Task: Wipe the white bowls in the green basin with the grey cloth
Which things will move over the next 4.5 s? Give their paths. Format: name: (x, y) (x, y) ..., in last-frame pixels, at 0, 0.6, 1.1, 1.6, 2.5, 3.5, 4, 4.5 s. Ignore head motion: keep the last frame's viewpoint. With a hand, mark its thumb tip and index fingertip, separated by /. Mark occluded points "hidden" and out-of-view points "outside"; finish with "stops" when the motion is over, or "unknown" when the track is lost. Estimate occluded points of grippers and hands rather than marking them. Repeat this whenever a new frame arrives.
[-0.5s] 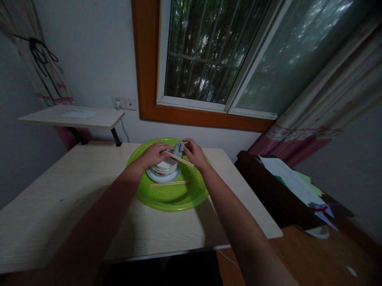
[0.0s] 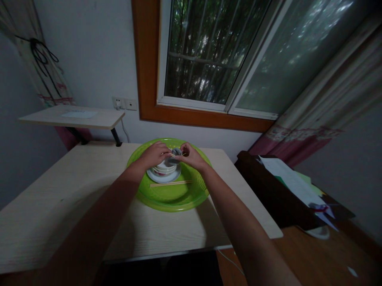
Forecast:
pair of wooden chopsticks: (173, 156) (176, 154) (173, 150) (171, 149) (171, 150) (170, 146) (172, 148) (170, 145)
grey cloth: (176, 153) (187, 146) (174, 149) (177, 154) (177, 156) (182, 147) (180, 153) (185, 151)
left hand: (170, 155)/(170, 156) (169, 151)/(169, 152) (164, 147)/(166, 149) (166, 148)/(169, 150) (168, 150)/(170, 152) (161, 145)/(163, 146) (167, 147)/(168, 148) (160, 143)/(161, 144)
right hand: (174, 158)/(181, 152) (192, 140)/(193, 142) (176, 152)/(177, 156) (175, 153)/(174, 150) (174, 155)/(173, 152) (182, 146)/(180, 141) (178, 155)/(177, 149) (183, 151)/(182, 147)

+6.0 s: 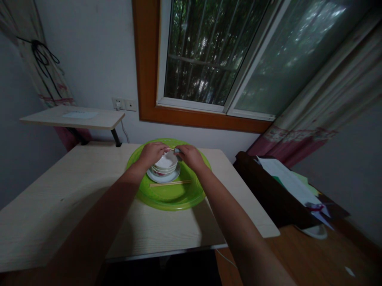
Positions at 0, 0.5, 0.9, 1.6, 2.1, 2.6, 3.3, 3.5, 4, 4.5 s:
pair of wooden chopsticks: (171, 149) (171, 148) (171, 148) (171, 150) (171, 152) (172, 144) (179, 145) (179, 146) (180, 147) (179, 143)
grey cloth: (177, 153) (180, 152) (177, 153) (176, 153) (175, 155) (181, 147) (189, 141) (187, 142) (189, 141) (204, 139)
right hand: (177, 154)/(175, 150) (176, 153)/(179, 149) (177, 154)/(178, 150) (178, 154)/(177, 152) (177, 156)/(175, 153) (181, 149)/(182, 147) (191, 140)/(197, 140) (189, 140)/(194, 140) (193, 139)/(197, 140) (207, 136)/(211, 139)

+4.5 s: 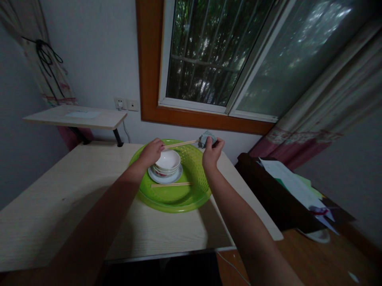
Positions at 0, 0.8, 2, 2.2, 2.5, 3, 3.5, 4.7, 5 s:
pair of wooden chopsticks: (181, 144) (170, 149) (171, 145) (171, 146) (171, 146) (170, 144) (170, 146) (169, 144) (170, 147)
grey cloth: (207, 140) (176, 151) (196, 142) (186, 146) (184, 147) (196, 140) (185, 148) (191, 145) (188, 144)
left hand: (163, 147)/(165, 150) (165, 149)/(168, 152) (155, 142)/(158, 144) (157, 143)/(160, 145) (157, 142)/(159, 144) (154, 142)/(156, 144) (157, 143)/(159, 145) stops
right hand: (210, 137)/(214, 140) (176, 155)/(174, 148) (196, 144)/(198, 138) (186, 148)/(186, 142) (185, 151)/(184, 145) (196, 143)/(198, 137) (187, 151)/(186, 145) (191, 147)/(193, 142) (189, 147)/(190, 141)

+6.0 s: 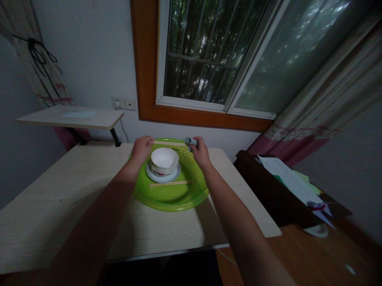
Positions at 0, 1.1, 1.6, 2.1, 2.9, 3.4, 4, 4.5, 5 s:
right hand: (191, 146)/(192, 140) (186, 148)/(187, 143) (192, 143)/(195, 139) (184, 151)/(185, 144) (186, 149)/(188, 143) (187, 148)/(190, 143) (188, 147)/(192, 142) (194, 145)/(198, 142) (191, 140)/(196, 134)

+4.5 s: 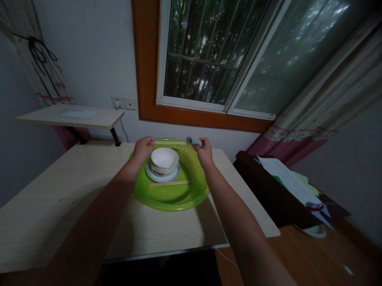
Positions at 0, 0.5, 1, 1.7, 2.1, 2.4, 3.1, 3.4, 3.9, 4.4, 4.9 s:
pair of wooden chopsticks: (169, 143) (172, 148) (170, 147) (170, 147) (172, 149) (171, 148) (167, 141) (167, 139) (164, 135) (168, 144) (164, 149)
grey cloth: (194, 142) (196, 138) (175, 151) (174, 150) (175, 152) (175, 151) (187, 146) (191, 144) (185, 166) stops
left hand: (153, 143)/(155, 144) (157, 145)/(160, 147) (164, 145)/(166, 146) (169, 147)/(169, 148) (170, 150)/(171, 151) (168, 147)/(167, 150) (154, 138)/(154, 139) (150, 138)/(151, 138) (148, 137)/(147, 138) (157, 142)/(155, 143) (148, 134)/(150, 141)
right hand: (194, 145)/(198, 142) (192, 140)/(197, 134) (177, 152)/(174, 146) (177, 152)/(174, 148) (177, 154)/(174, 150) (179, 153)/(176, 151) (189, 149)/(187, 143) (194, 146)/(193, 143) (194, 147)/(193, 141) (182, 148)/(180, 144) (178, 154)/(176, 153)

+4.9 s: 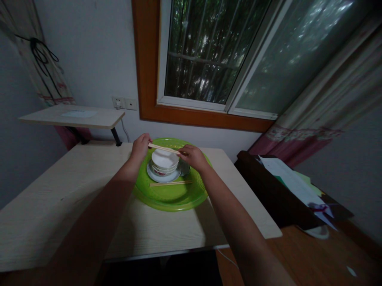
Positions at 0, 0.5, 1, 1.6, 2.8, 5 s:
pair of wooden chopsticks: (165, 149) (166, 153) (164, 170) (167, 185) stops
left hand: (149, 134)/(151, 141) (140, 132)/(144, 139) (139, 133)/(144, 140) stops
right hand: (178, 154)/(176, 153) (178, 164)/(176, 162) (178, 176)/(175, 174) (181, 187)/(179, 185) (188, 180)/(188, 180) (182, 172)/(178, 170)

